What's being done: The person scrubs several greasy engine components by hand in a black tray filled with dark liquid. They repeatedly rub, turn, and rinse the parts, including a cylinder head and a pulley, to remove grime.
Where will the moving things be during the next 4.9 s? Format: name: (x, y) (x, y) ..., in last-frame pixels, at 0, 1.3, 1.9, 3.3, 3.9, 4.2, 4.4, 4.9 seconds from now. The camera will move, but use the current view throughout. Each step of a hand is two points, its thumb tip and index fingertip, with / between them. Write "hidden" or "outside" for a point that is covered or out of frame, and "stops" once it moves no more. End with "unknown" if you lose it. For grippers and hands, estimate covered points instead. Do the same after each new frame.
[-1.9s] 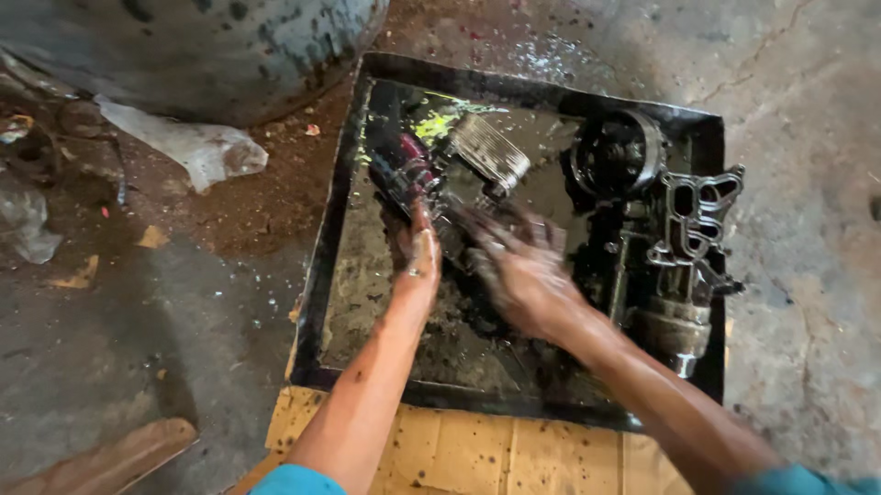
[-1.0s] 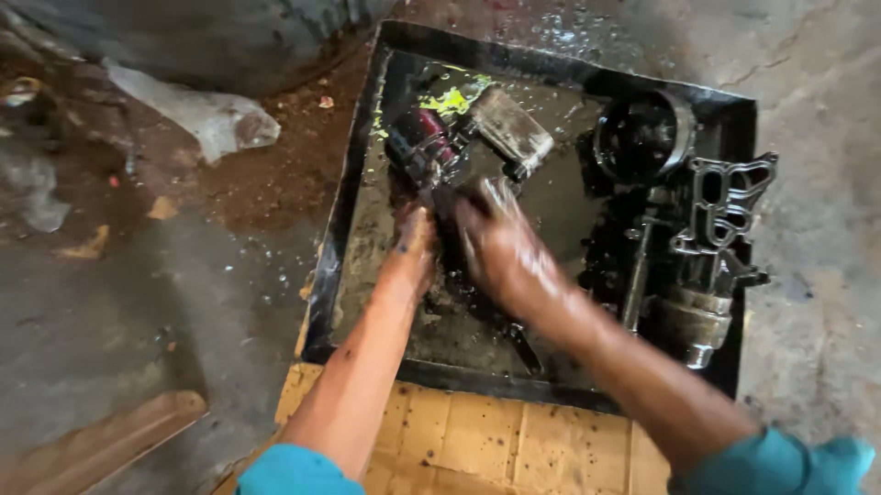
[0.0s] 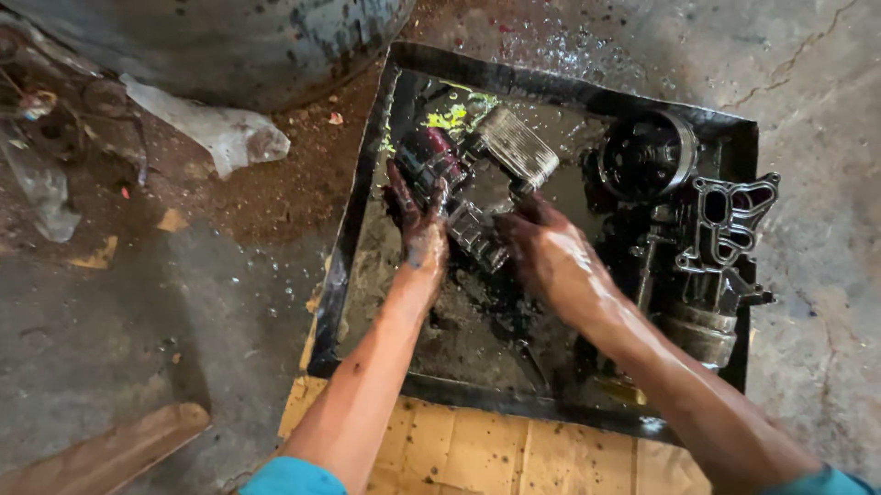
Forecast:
oil filter housing with finned cooler: (468, 182) (460, 189) (471, 194) (460, 188) (453, 203) (450, 195) (463, 216) (471, 216)
black oil-soaked rag: (520, 223) (485, 183) (521, 222) (462, 183) (433, 166) (425, 162) (424, 148) (415, 144)
left hand: (441, 187)/(390, 166) (462, 165)/(386, 150) (450, 156)/(385, 148) (417, 168)/(395, 149) (422, 189)/(390, 157) (426, 191)/(386, 165) (427, 203)/(389, 176) (434, 199)/(393, 169)
right hand: (506, 227)/(489, 215) (518, 231)/(489, 179) (544, 239)/(475, 207) (487, 217)/(461, 192) (472, 186)/(416, 159) (453, 179)/(396, 162) (457, 176)/(442, 178) (435, 163)/(429, 162)

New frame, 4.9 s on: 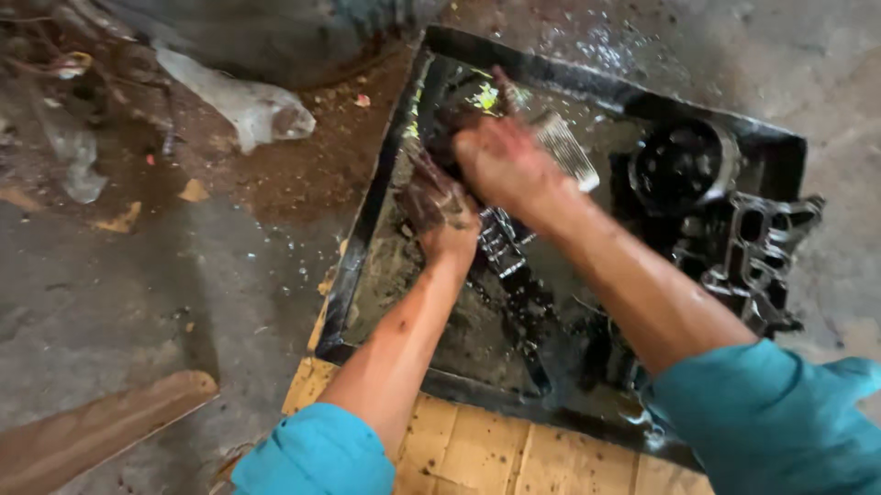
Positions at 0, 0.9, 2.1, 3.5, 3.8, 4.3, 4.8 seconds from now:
oil filter housing with finned cooler: (498, 213) (485, 190) (479, 173) (482, 182) (486, 179) (494, 163) (482, 168)
black oil-soaked rag: (452, 135) (564, 250) (520, 270) (570, 217) (557, 249) (449, 256) (455, 274)
left hand: (462, 193)/(424, 158) (477, 157)/(441, 136) (453, 155)/(443, 123) (476, 158)/(439, 121) (452, 138)/(428, 126) (452, 139)/(437, 113) (444, 142)/(431, 116)
right hand: (470, 156)/(463, 154) (563, 228)/(553, 176) (540, 240)/(529, 190) (544, 203)/(559, 159) (559, 245)/(580, 208) (477, 284)/(451, 221) (477, 275)/(460, 219)

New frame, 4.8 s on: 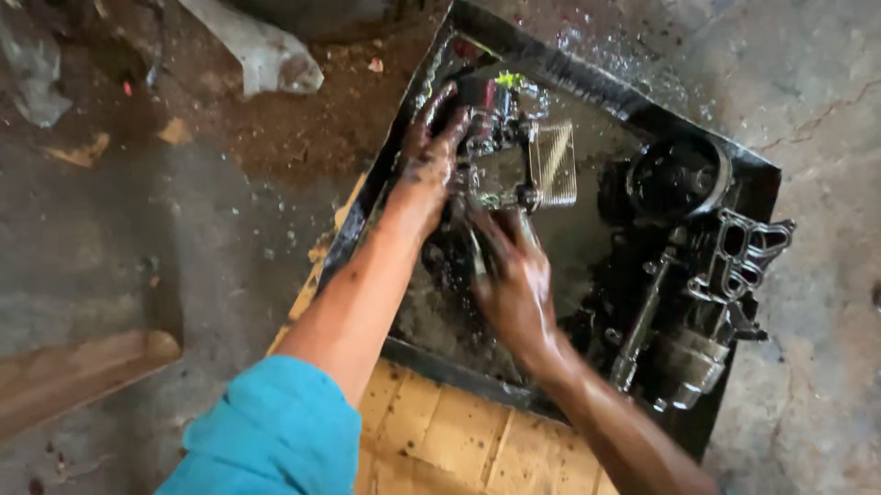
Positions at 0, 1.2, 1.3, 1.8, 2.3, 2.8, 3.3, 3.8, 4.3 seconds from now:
oil filter housing with finned cooler: (498, 151) (518, 160) (517, 161) (558, 202) (563, 217) (559, 211) (563, 208) (533, 199) (542, 170)
black oil-soaked rag: (468, 254) (600, 219) (593, 212) (584, 278) (619, 210) (616, 220) (623, 230) (630, 194) (593, 235)
left hand: (466, 118)/(453, 89) (507, 243)/(476, 141) (501, 242)/(484, 137) (580, 153)/(512, 115) (597, 136)/(565, 117) (571, 139)/(607, 73) (582, 131)/(576, 94) (536, 106)/(509, 67) (546, 91)/(520, 73)
right hand: (489, 258)/(482, 197) (601, 227)/(607, 182) (584, 210)/(605, 162) (565, 250)/(580, 203) (611, 263)/(624, 189) (622, 238)/(642, 193) (622, 250)/(618, 191) (631, 229)/(639, 187) (605, 247)/(604, 214)

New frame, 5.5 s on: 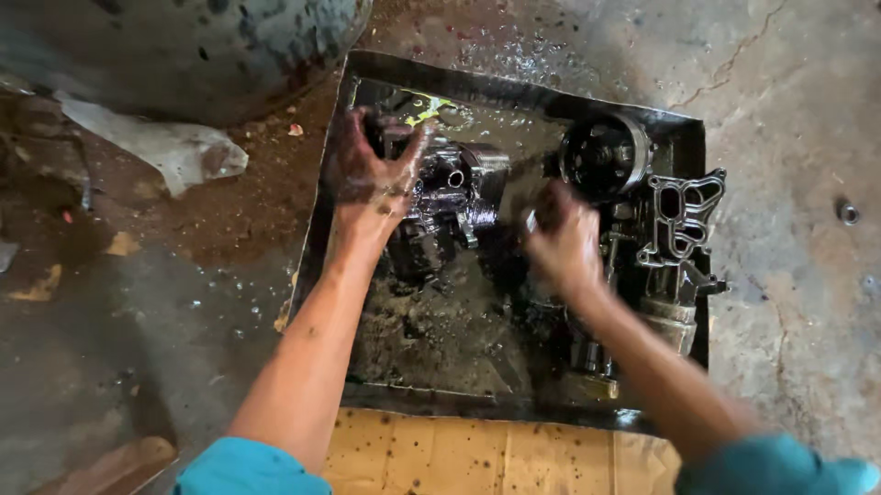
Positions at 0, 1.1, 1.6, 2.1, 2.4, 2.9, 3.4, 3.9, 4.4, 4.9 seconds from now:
oil filter housing with finned cooler: (438, 190) (416, 189) (415, 187) (418, 187) (407, 176) (406, 172) (402, 163) (406, 145) (417, 147) (421, 166)
black oil-soaked rag: (540, 213) (430, 232) (431, 228) (510, 174) (498, 204) (452, 231) (453, 231) (497, 202) (487, 219) (427, 209)
left hand: (406, 150)/(373, 109) (375, 166)/(351, 138) (384, 182)/(361, 139) (393, 127)/(362, 108) (375, 128)/(366, 111) (375, 129)/(373, 104) (374, 117)/(368, 86) (438, 205)/(363, 142) (449, 225)/(426, 186) (457, 256)/(412, 180)
right hand: (519, 209)/(527, 193) (444, 225)/(441, 166) (454, 235)/(429, 188) (505, 182)/(505, 148) (513, 211)/(497, 182) (455, 218)/(445, 163) (481, 225)/(458, 179) (484, 185)/(496, 135) (506, 217)/(505, 184) (456, 220)/(428, 174)

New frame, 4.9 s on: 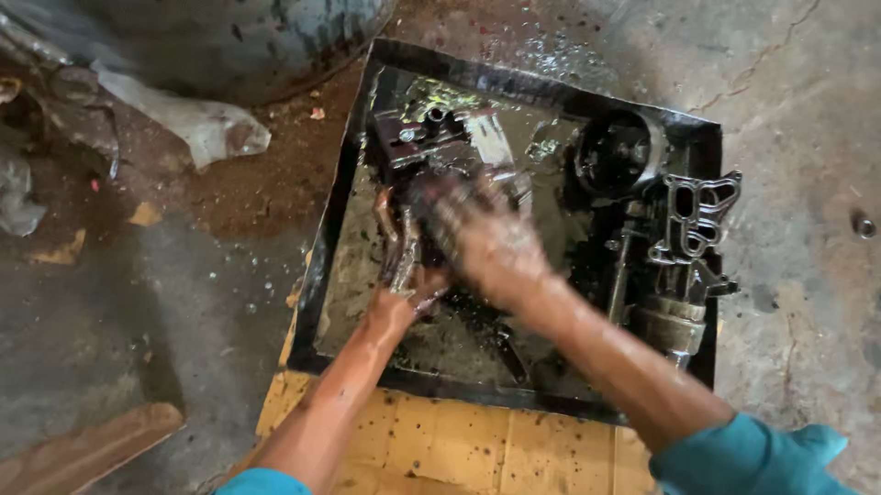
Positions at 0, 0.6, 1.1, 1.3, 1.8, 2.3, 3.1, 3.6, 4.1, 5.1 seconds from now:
oil filter housing with finned cooler: (438, 162) (431, 170) (428, 179) (436, 169) (437, 161) (446, 152) (476, 183) (478, 196) (465, 221) (443, 180)
black oil-soaked rag: (440, 206) (463, 186) (442, 235) (456, 214) (537, 181) (519, 188) (522, 178) (494, 217) (421, 177) (534, 202)
left hand: (469, 253)/(428, 176) (421, 234)/(434, 213) (382, 209)/(433, 198) (426, 198)/(462, 192) (467, 250)/(448, 210) (459, 198)/(475, 162) (439, 164)/(439, 127) (470, 185)/(461, 155) (476, 216)/(447, 170) (434, 154)/(388, 117)
right hand: (469, 218)/(443, 171) (479, 227)/(441, 183) (462, 273)/(438, 240) (467, 265)/(452, 236) (537, 183)/(540, 139) (513, 204)/(511, 159) (541, 193)/(542, 141) (501, 230)/(507, 168) (454, 196)/(399, 172) (524, 214)/(527, 167)

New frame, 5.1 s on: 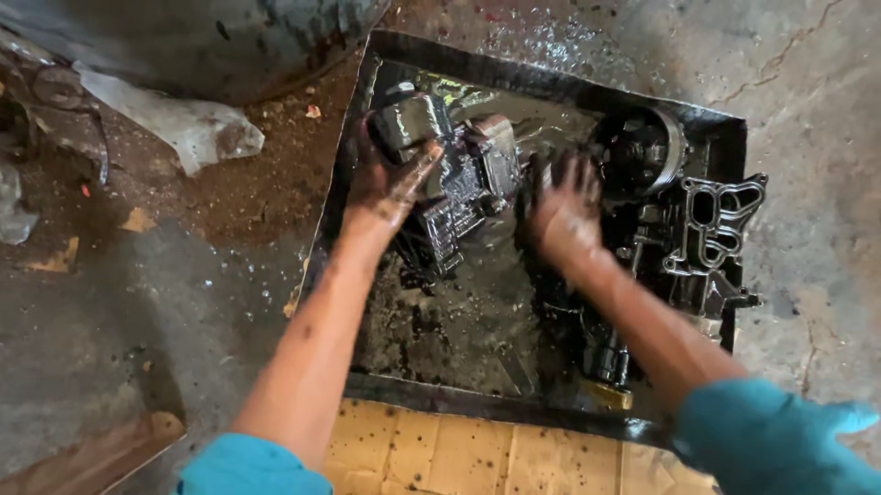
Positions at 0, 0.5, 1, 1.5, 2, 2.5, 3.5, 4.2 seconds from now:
oil filter housing with finned cooler: (443, 179) (441, 177) (445, 173) (466, 174) (463, 215) (455, 234) (452, 248) (458, 231)
black oil-soaked rag: (540, 199) (469, 216) (477, 213) (537, 216) (516, 153) (543, 188) (560, 189) (499, 148)
left hand: (433, 152)/(385, 113) (438, 145)/(373, 106) (452, 154)/(389, 104) (476, 210)/(437, 122) (469, 290)/(450, 172) (419, 323)/(470, 262) (440, 219)/(402, 181) (429, 196)/(432, 194)
right hand: (529, 213)/(532, 163) (473, 220)/(482, 160) (497, 243)/(469, 179) (540, 227)/(548, 180) (517, 182)/(508, 121) (542, 184)/(532, 159) (561, 175)/(553, 145) (521, 161)/(495, 125)

